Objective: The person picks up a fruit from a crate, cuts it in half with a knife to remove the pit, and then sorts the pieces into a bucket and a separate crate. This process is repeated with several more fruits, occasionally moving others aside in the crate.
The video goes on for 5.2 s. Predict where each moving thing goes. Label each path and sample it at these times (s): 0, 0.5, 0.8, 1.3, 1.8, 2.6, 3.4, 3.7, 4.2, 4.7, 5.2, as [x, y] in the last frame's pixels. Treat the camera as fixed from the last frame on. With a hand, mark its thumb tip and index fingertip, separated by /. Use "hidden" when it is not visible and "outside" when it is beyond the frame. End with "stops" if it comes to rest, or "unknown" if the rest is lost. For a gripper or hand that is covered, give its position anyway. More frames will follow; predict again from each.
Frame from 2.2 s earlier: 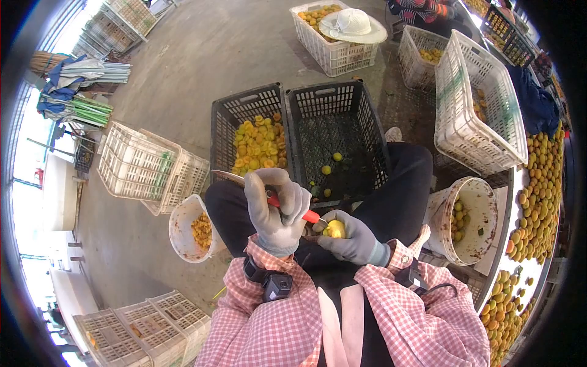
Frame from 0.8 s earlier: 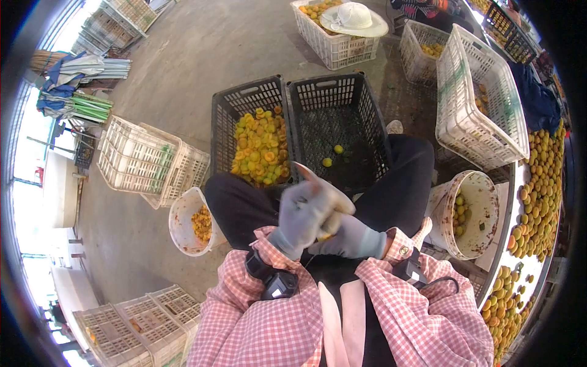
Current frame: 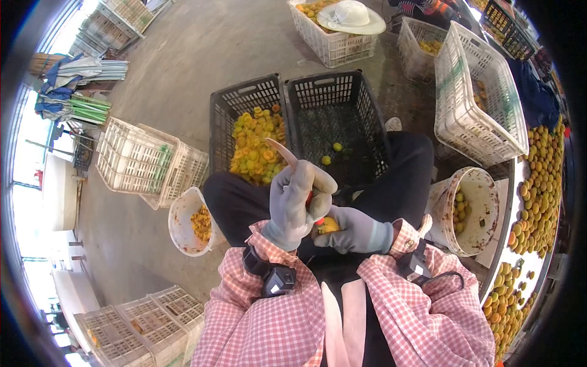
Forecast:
red-handled knife with scoop end: [304, 183] [298, 182] [336, 206] [258, 168] [267, 176] [266, 183] [283, 189] [280, 189] [290, 192] [260, 173] [314, 166]
yellow fruit: [328, 226] [330, 215] [335, 209] [344, 199] [332, 208] [326, 214] [326, 223] [329, 232] [334, 209] [338, 189] [329, 169]
left hand: [299, 163]/[320, 194] [290, 159]/[316, 193] [345, 199]/[356, 215] [233, 138]/[268, 155] [242, 150]/[275, 167] [237, 163]/[274, 168] [260, 160]/[291, 180] [256, 161]/[289, 178] [265, 159]/[287, 185] [234, 144]/[253, 150] [319, 163]/[322, 162]
right hand: [317, 243]/[311, 230] [318, 226]/[316, 208] [313, 226]/[308, 213] [354, 187]/[329, 187] [335, 212]/[323, 188] [320, 225]/[314, 202] [315, 234]/[313, 206] [316, 240]/[315, 202] [320, 250]/[314, 234] [342, 191]/[335, 175] [336, 167]/[330, 160]

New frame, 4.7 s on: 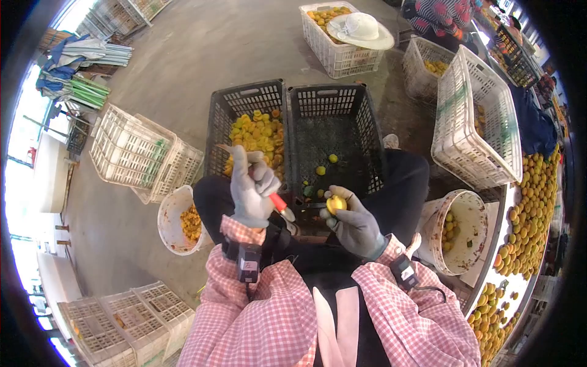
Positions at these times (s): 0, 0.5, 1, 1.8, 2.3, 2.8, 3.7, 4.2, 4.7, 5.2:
red-handled knife with scoop end: [261, 183] [314, 180] [316, 176] [309, 168] [311, 177] [313, 172] [319, 172] [340, 178] [320, 188] [310, 195]
yellow fruit: [336, 205] [328, 184] [326, 186] [326, 172] [321, 188] [323, 183] [331, 181] [353, 177] [375, 191] [366, 179]
left hand: [237, 151]/[257, 159] [319, 177]/[322, 176] [320, 171]/[331, 167] [313, 168]/[319, 159] [307, 174]/[321, 177] [312, 169]/[322, 178] [321, 170]/[330, 179] [357, 183]/[342, 182] [324, 166]/[335, 184] [311, 171]/[325, 188]
right hand: [340, 208]/[334, 190] [336, 183]/[331, 175] [336, 169]/[331, 173] [336, 169]/[332, 171] [328, 188]/[327, 179] [317, 192]/[322, 172] [332, 185]/[329, 172] [365, 168]/[345, 172] [392, 171]/[373, 181] [383, 163]/[366, 165]

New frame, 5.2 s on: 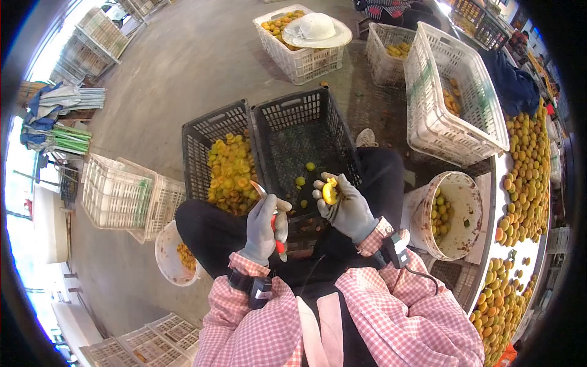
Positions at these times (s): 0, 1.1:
red-handled knife with scoop end: [273, 218] [161, 286]
yellow fruit: [329, 191] [248, 191]
left hand: [269, 196]/[287, 209] [147, 276]/[154, 276]
right hand: [344, 171]/[327, 177] [249, 174]/[238, 175]

